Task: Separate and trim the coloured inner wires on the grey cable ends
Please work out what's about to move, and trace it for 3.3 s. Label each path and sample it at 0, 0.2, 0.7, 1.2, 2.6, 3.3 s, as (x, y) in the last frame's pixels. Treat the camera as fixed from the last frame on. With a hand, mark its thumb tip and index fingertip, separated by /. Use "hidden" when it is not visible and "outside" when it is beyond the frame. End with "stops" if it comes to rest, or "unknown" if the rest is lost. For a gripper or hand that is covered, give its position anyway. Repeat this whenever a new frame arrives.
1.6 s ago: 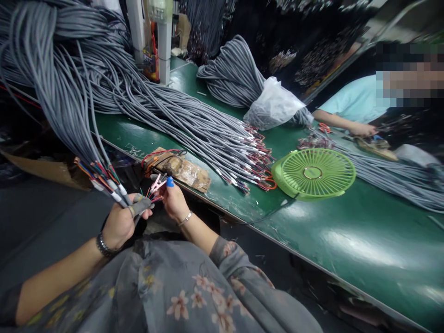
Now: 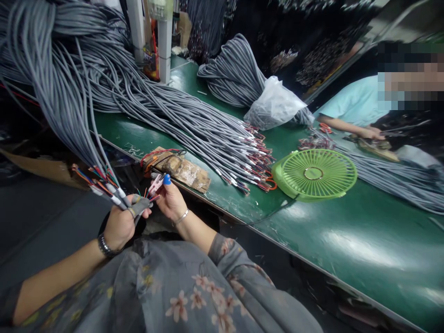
left hand: (150, 202)/(144, 213) (150, 202)/(143, 213) (151, 200)/(144, 211) (147, 201)/(139, 214) (157, 217)/(147, 227) (152, 219)/(144, 225)
right hand: (158, 166)/(154, 177) (159, 166)/(152, 177) (160, 164)/(154, 178) (155, 171)/(153, 183) (137, 211)/(150, 211) unknown

